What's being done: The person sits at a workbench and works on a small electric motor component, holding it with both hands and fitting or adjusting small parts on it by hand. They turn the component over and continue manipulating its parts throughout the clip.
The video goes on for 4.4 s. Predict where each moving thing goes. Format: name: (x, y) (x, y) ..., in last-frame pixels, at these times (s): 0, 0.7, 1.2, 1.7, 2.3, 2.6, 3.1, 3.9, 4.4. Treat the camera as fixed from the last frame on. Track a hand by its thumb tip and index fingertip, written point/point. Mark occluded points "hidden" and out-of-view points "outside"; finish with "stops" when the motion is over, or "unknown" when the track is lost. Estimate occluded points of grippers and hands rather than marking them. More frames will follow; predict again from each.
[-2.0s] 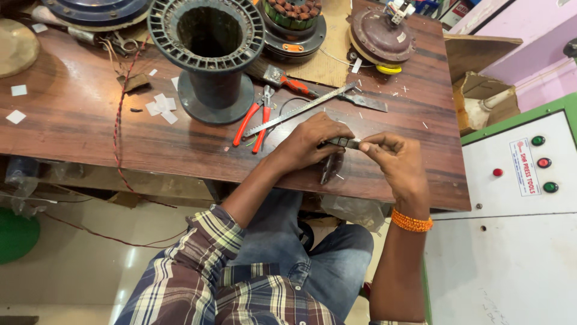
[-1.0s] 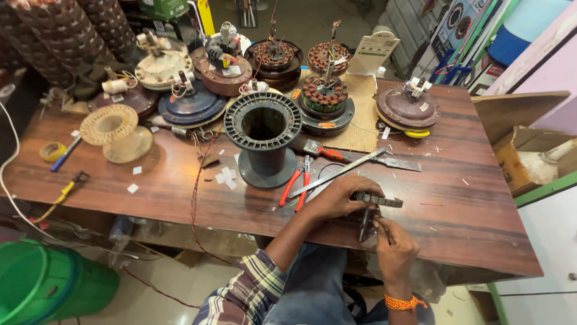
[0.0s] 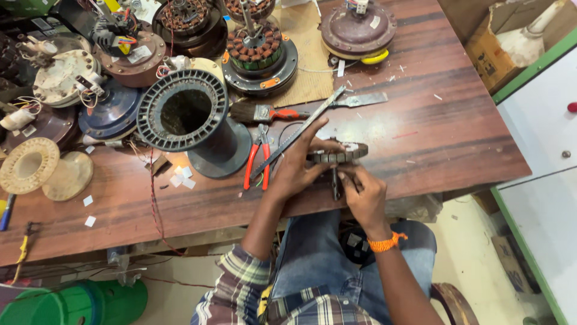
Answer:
round slotted motor stator with shaft: (339, 153) (340, 128) (343, 129) (345, 133) (346, 147) (340, 147) (332, 152) stops
left hand: (332, 166)/(324, 118) (339, 147)/(340, 119) (339, 151)/(339, 121) (338, 154)/(343, 122) (335, 173)/(342, 163) (345, 182)/(349, 168) (343, 179)/(345, 173) (346, 172)/(349, 169) (341, 166)/(332, 166)
right hand: (342, 173)/(343, 167) (347, 172)/(350, 168) (348, 171)/(350, 169) (353, 170)/(347, 165) (357, 172)/(352, 164) (359, 191)/(357, 176) (342, 158)/(344, 153) (340, 135)/(341, 134) (354, 114)/(358, 112)

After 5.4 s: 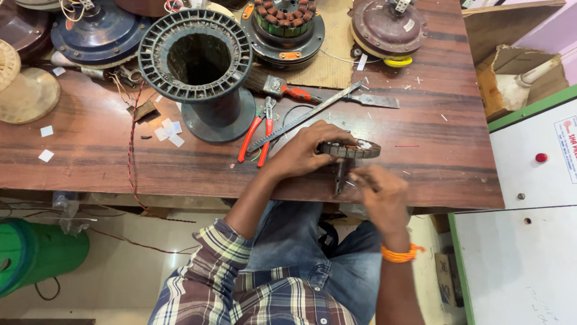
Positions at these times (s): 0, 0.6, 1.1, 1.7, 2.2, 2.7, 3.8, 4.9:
round slotted motor stator with shaft: (349, 150) (345, 150) (337, 150) (347, 148) (346, 152) (352, 155) (354, 155) (336, 149)
left hand: (335, 161)/(353, 140) (336, 192)/(346, 180) (340, 171)/(339, 168) (348, 160)/(347, 163) (347, 164)/(339, 162) (353, 168)/(356, 146) (349, 168)/(355, 146) (329, 164)/(331, 161)
right hand: (354, 175)/(357, 170) (357, 205)/(361, 202) (353, 141)/(356, 136) (362, 133)/(364, 132) (359, 125)/(364, 123) (378, 130)/(381, 129) (359, 183)/(360, 180) (346, 139)/(350, 134)

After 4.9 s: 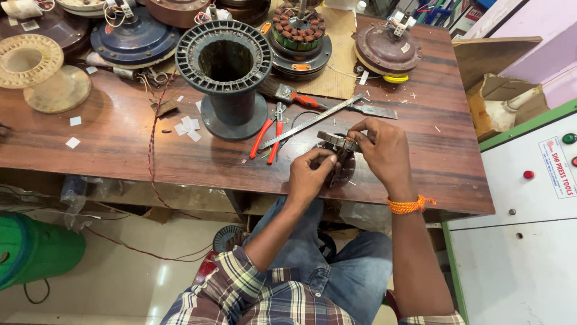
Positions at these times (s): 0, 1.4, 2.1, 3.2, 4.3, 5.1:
round slotted motor stator with shaft: (342, 144) (352, 148) (355, 150) (345, 144) (355, 148) (351, 145)
left hand: (335, 158)/(336, 156) (349, 156)/(355, 140) (345, 169)/(356, 153) (342, 160)/(344, 159) (351, 156)/(357, 138) (341, 189)/(351, 175)
right hand: (351, 133)/(355, 129) (374, 156)/(374, 153) (351, 181)/(351, 175) (359, 129)/(360, 126) (385, 155)/(384, 153) (350, 192)/(348, 184)

